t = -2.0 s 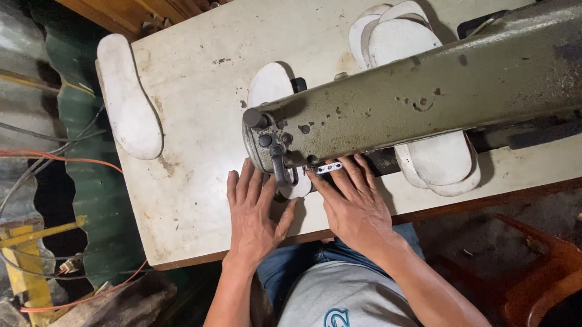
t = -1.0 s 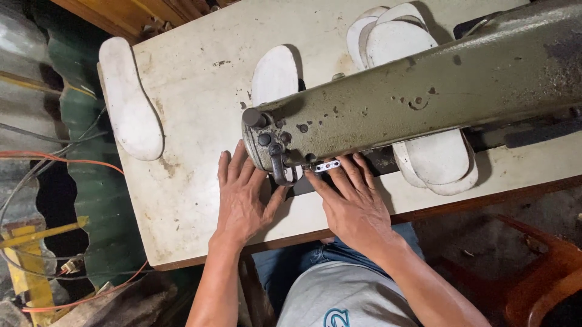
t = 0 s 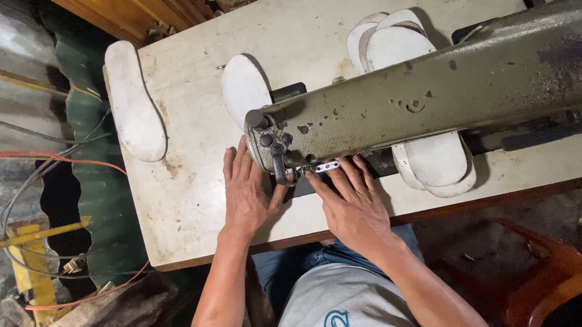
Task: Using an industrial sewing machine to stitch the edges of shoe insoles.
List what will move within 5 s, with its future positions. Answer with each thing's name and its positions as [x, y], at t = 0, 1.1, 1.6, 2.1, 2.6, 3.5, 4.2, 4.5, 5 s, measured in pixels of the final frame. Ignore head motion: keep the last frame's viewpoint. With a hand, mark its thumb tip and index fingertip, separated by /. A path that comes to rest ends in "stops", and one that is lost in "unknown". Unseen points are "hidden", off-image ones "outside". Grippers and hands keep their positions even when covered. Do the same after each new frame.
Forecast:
white shoe insole: [256, 111] [238, 185] [247, 193] [293, 201] [294, 201] [290, 188] [286, 180] [284, 178] [281, 173]
left hand: [292, 179]/[267, 143] [307, 204]/[287, 183] [287, 202]/[269, 183] [299, 233]/[286, 211] [270, 220]/[280, 202] [259, 159]/[258, 151] [263, 139]/[258, 133] [265, 151]/[252, 130] [269, 158]/[255, 135]

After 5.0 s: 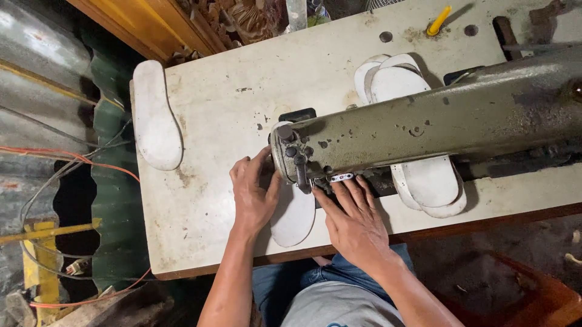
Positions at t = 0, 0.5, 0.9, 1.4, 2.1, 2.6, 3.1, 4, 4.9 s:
white shoe insole: [290, 187] [288, 180] [287, 177] [286, 173] [285, 162] [283, 158] [282, 153] [274, 147] [264, 148]
left hand: [280, 172]/[269, 150] [282, 193]/[279, 178] [283, 215]/[281, 201] [280, 215]/[276, 199] [286, 211]/[288, 184] [285, 205]/[286, 175] [287, 199]/[284, 169] [298, 207]/[284, 172] [304, 205]/[283, 172]

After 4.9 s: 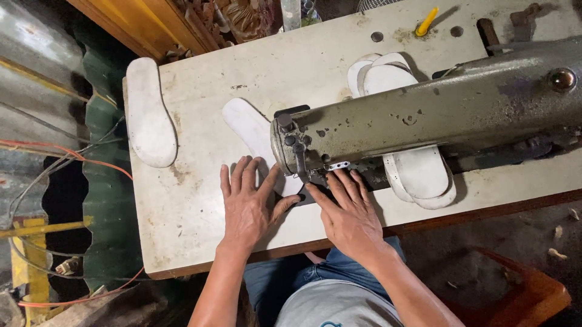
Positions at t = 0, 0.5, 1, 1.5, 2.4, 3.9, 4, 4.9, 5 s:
white shoe insole: [260, 144] [257, 144] [253, 147] [251, 149] [247, 151] [270, 202] [273, 205] [280, 210] [283, 209]
left hand: [300, 199]/[279, 167] [299, 195]/[277, 165] [301, 193]/[274, 165] [293, 187]/[273, 161] [291, 182]/[269, 158] [287, 233]/[272, 207] [293, 241]/[276, 215] [297, 274]/[287, 240] [304, 276]/[293, 241]

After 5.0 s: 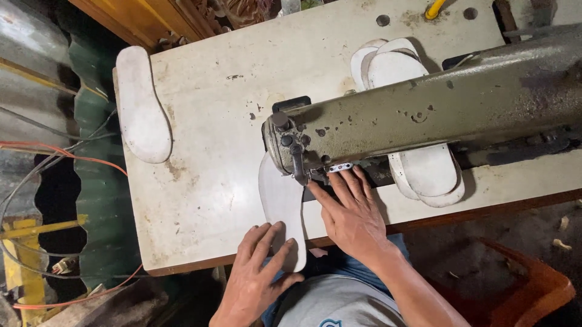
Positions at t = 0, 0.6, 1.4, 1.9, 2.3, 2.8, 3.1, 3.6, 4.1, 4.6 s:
white shoe insole: [282, 207] [289, 202] [289, 194] [288, 190] [289, 185] [289, 179] [288, 175] [287, 168] [285, 162] [284, 156]
left hand: [304, 277]/[292, 241] [309, 268]/[298, 235] [306, 259]/[294, 218] [308, 253]/[293, 212] [310, 249]/[294, 208] [311, 243]/[294, 203] [310, 239]/[293, 200] [309, 231]/[292, 194] [305, 225]/[290, 187] [305, 219]/[287, 182]

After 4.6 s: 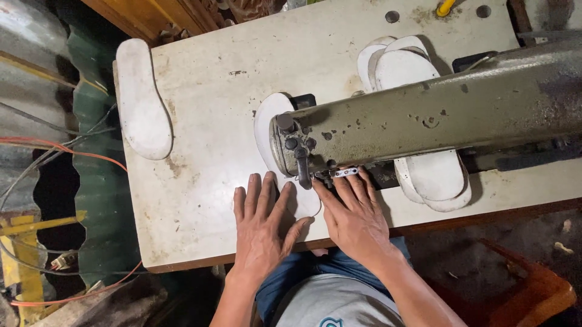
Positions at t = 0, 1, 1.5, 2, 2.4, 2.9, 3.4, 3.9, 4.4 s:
white shoe insole: [286, 156] [287, 141] [293, 131] [288, 128] [282, 125] [272, 122] [264, 124] [251, 141] [245, 158]
left hand: [307, 221]/[290, 183] [299, 209]/[284, 172] [296, 203]/[282, 164] [286, 188]/[284, 158] [285, 187]/[279, 164] [292, 185]/[281, 155] [292, 186]/[277, 159] [291, 190]/[277, 165] [291, 201]/[279, 175]
right hand: [327, 203]/[313, 180] [316, 249]/[293, 228] unknown

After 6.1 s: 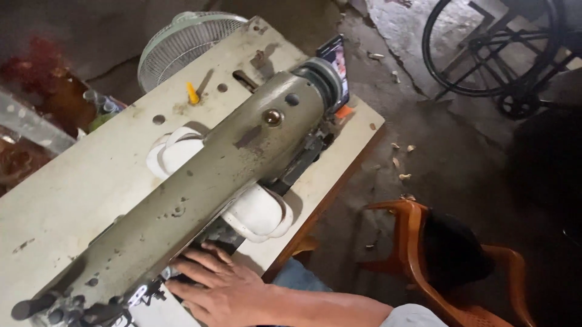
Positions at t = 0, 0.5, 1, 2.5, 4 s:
right hand: [186, 301]/[168, 285] [189, 324]/[172, 287] [203, 292]/[187, 275] [200, 299]/[183, 283] [191, 303]/[175, 288]

